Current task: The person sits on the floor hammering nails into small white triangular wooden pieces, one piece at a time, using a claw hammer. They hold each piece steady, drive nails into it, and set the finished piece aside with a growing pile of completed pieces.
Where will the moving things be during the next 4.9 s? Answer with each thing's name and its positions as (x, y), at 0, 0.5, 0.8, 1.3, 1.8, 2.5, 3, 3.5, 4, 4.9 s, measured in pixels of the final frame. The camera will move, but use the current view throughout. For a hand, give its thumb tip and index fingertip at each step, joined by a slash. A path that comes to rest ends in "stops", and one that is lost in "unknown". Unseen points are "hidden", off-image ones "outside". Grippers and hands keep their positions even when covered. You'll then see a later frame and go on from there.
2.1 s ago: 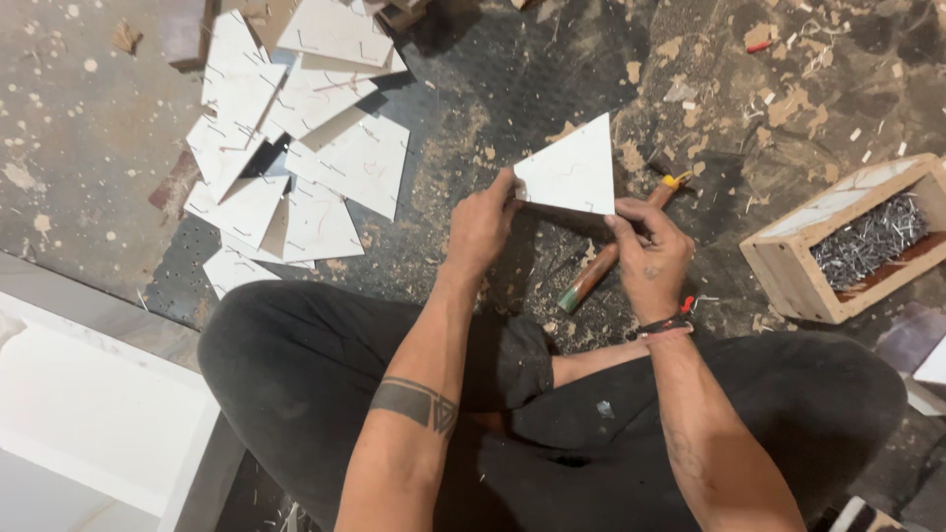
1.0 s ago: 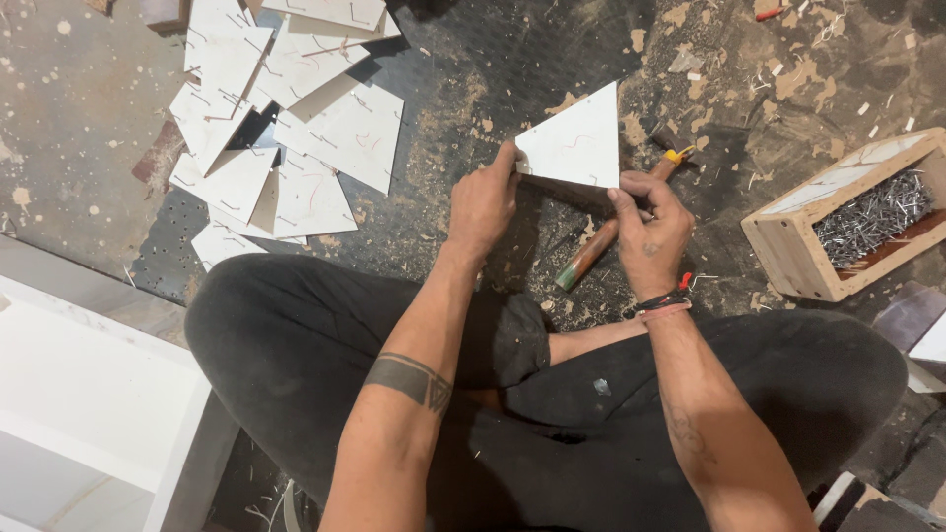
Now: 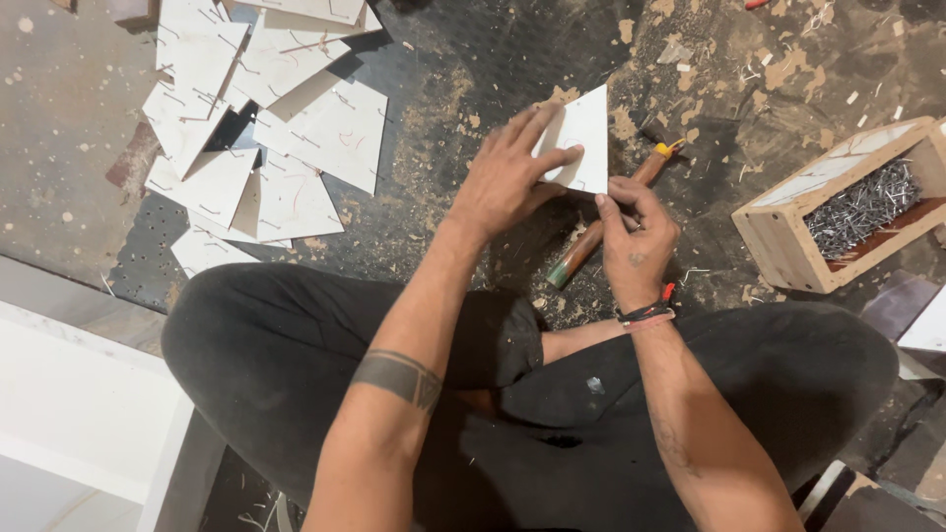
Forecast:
wooden-handled hammer: (612, 208) (612, 208) (612, 208) (678, 232) (656, 222) (722, 227) (677, 188) (666, 174) stops
left hand: (557, 191)/(575, 151) (555, 187)/(612, 141) (552, 188)/(609, 139) (547, 187)/(607, 140) (546, 190)/(603, 140) (545, 186)/(602, 134) (508, 189)/(495, 128) (514, 174)/(509, 157) (515, 167)/(509, 145) (569, 176)/(575, 132)
right hand: (603, 198)/(609, 188) (599, 195)/(606, 185) (629, 183)/(647, 179) (675, 233)/(670, 217) (697, 275)/(694, 219) (747, 276)/(759, 219) (675, 208)/(676, 194) (608, 192)/(616, 181) (608, 192)/(613, 164) (574, 208)/(588, 209)

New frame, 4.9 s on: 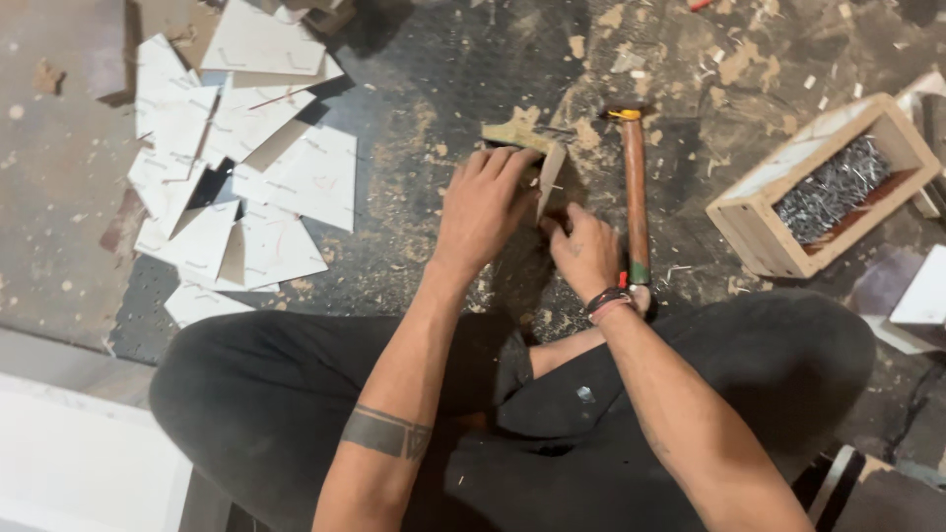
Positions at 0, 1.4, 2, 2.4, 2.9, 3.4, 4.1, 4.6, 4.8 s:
wooden-handled hammer: (636, 195) (609, 240) (585, 257) (584, 266) (605, 257) (611, 258) (630, 188) stops
tapered wooden assembly with white face: (535, 160) (525, 155) (525, 158) (518, 161) (518, 163) (521, 165) (535, 153) (540, 146) (568, 138)
left hand: (534, 195)/(532, 152) (533, 173)/(526, 154) (534, 179)/(530, 159) (529, 179)/(526, 161) (520, 190)/(510, 130) (510, 192)/(500, 166) (537, 190)/(515, 158) (570, 164)/(563, 140) (565, 166)/(560, 145)
right hand: (550, 221)/(564, 220) (587, 284)/(599, 261) (568, 305)/(594, 263) (567, 311)/(589, 271) (592, 281)/(605, 251) (606, 280)/(607, 252) (564, 220)/(594, 181) (542, 202)/(559, 112) (573, 182)/(560, 103)

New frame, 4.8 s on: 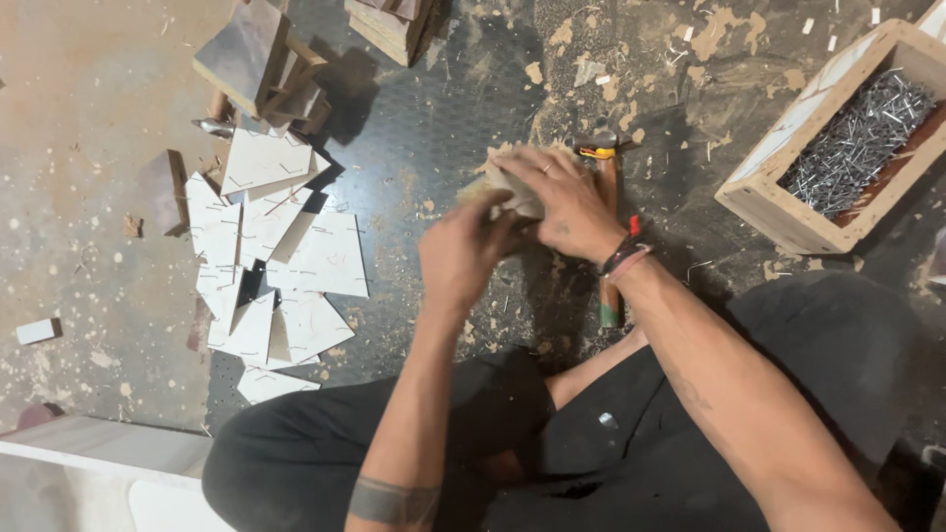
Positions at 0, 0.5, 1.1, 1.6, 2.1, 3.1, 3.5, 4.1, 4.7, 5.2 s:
wooden-handled hammer: (609, 207) (609, 207) (599, 226) (612, 195) (522, 324) (613, 221) (605, 228) (456, 245) (444, 263) (447, 274)
tapered wooden assembly with white face: (510, 188) (495, 201) (497, 199) (486, 202) (482, 197) (568, 158) (490, 175) (458, 183) (457, 182) (472, 170)
left hand: (509, 219)/(502, 198) (485, 247)/(474, 234) (466, 252)/(456, 241) (457, 253)/(450, 244) (464, 253)/(455, 243) (569, 225)/(543, 206) (450, 213)/(434, 190) (442, 237)/(438, 214) (441, 233)/(433, 211) (446, 226)/(446, 208)
right hand: (535, 224)/(494, 157) (505, 246)/(464, 202) (578, 246)/(620, 218) (583, 268)/(608, 210) (498, 358)/(474, 295) (614, 277)/(618, 229) (607, 286)/(608, 237) (483, 293)/(471, 227) (440, 301)/(419, 237) (472, 299)/(448, 255)

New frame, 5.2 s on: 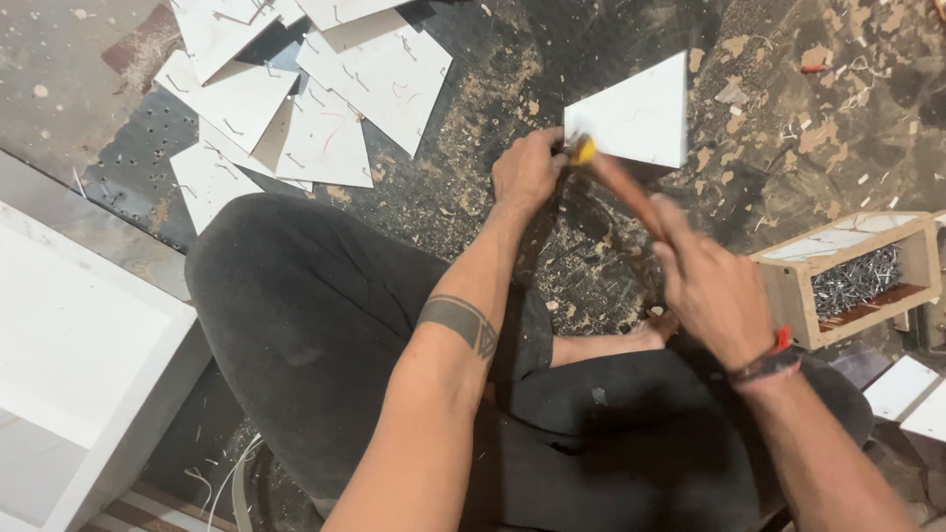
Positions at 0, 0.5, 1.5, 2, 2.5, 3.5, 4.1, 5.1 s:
wooden-handled hammer: (639, 204) (737, 232) (762, 235) (728, 247) (690, 246) (707, 234) stops
tapered wooden assembly with white face: (633, 118) (634, 120) (643, 138) (663, 139) (607, 141) (635, 148) (638, 150) (627, 136)
white trapezoid panel with nails: (390, 83) (390, 83) (390, 83) (390, 83) (390, 83) (390, 83) (514, 47) (632, 140)
left hand: (564, 149)/(573, 133) (575, 163)/(577, 135) (580, 167)/(584, 143) (621, 157)/(623, 124) (595, 168)/(573, 124) (603, 155)/(593, 129) (549, 123)/(541, 108) (656, 201)/(652, 126)
right hand: (655, 241)/(661, 188) (736, 280)/(747, 246) (775, 281)/(790, 241) (726, 264)/(711, 256) (682, 254)/(681, 243) (642, 233)/(679, 195) (652, 227)/(667, 204) (659, 168)/(684, 147)

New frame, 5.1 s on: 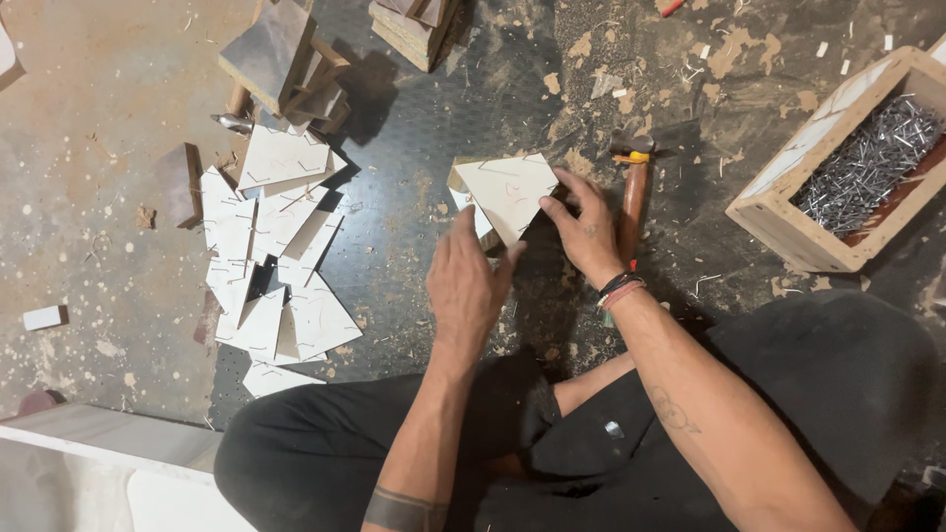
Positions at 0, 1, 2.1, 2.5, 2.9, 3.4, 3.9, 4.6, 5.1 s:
wooden-handled hammer: (631, 219) (631, 219) (631, 219) (631, 219) (612, 241) (585, 272) (557, 270) (645, 260) (530, 263)
tapered wooden assembly with white face: (480, 204) (487, 213) (485, 218) (483, 215) (474, 215) (458, 196) (458, 189) (449, 192) (439, 193)
white trapezoid panel with nails: (507, 192) (494, 197) (492, 203) (490, 202) (488, 204) (473, 182) (475, 178) (464, 180) (456, 182)
left hand: (522, 247)/(464, 203) (480, 245)/(462, 212) (508, 241)/(445, 208) (499, 232)/(475, 215) (493, 236)/(466, 224) (483, 209)/(457, 204) (482, 208)/(461, 205) (471, 211)/(452, 206) (465, 211)/(439, 206)
right hand: (543, 199)/(556, 168) (548, 220)/(546, 205) (547, 226)/(545, 215) (562, 235)/(571, 207) (589, 252)/(598, 236) (565, 302)/(574, 279) (558, 298)/(565, 270) (584, 304)/(584, 278) (523, 296)/(523, 292)

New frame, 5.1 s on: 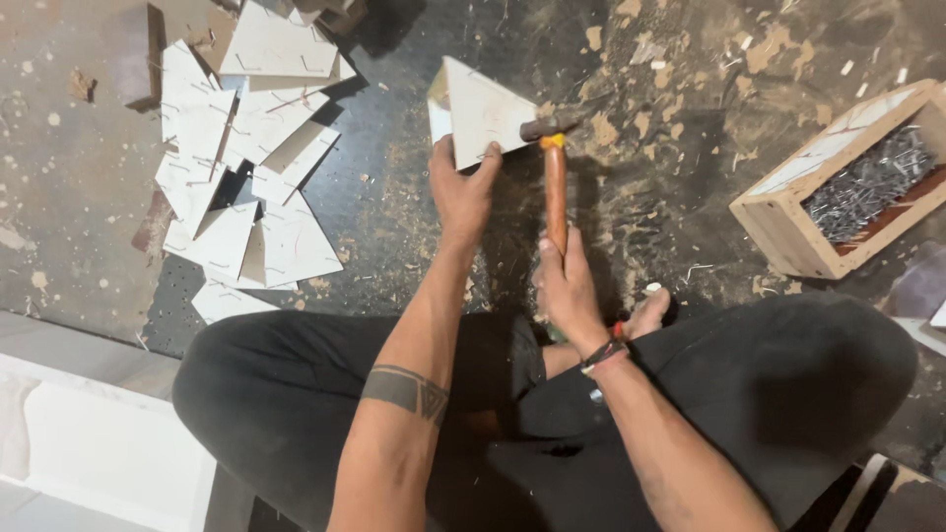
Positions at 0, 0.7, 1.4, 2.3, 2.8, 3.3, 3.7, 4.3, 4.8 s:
wooden-handled hammer: (556, 211) (547, 226) (611, 232) (536, 241) (591, 216) (526, 220) (492, 220) (505, 216) (513, 221)
tapered wooden assembly with white face: (467, 121) (466, 122) (461, 118) (458, 115) (453, 115) (447, 114) (443, 114) (449, 117) (451, 117)
white trapezoid panel with nails: (485, 114) (484, 114) (479, 109) (474, 107) (470, 106) (465, 106) (460, 106) (468, 108) (469, 108)
left hand: (495, 145)/(462, 136) (499, 155)/(466, 143) (492, 149)/(461, 141) (489, 151)/(451, 138) (484, 145)/(451, 138) (476, 148)/(442, 135) (476, 146)/(442, 135) (471, 163)/(460, 142) (471, 162)/(463, 142)
right hand: (544, 243)/(540, 240) (543, 263)/(535, 252) (570, 285)/(561, 257) (550, 253)/(511, 253) (571, 262)/(550, 238) (515, 265)/(522, 235) (492, 263)/(484, 252) (509, 250)/(502, 241) (514, 261)/(502, 257)

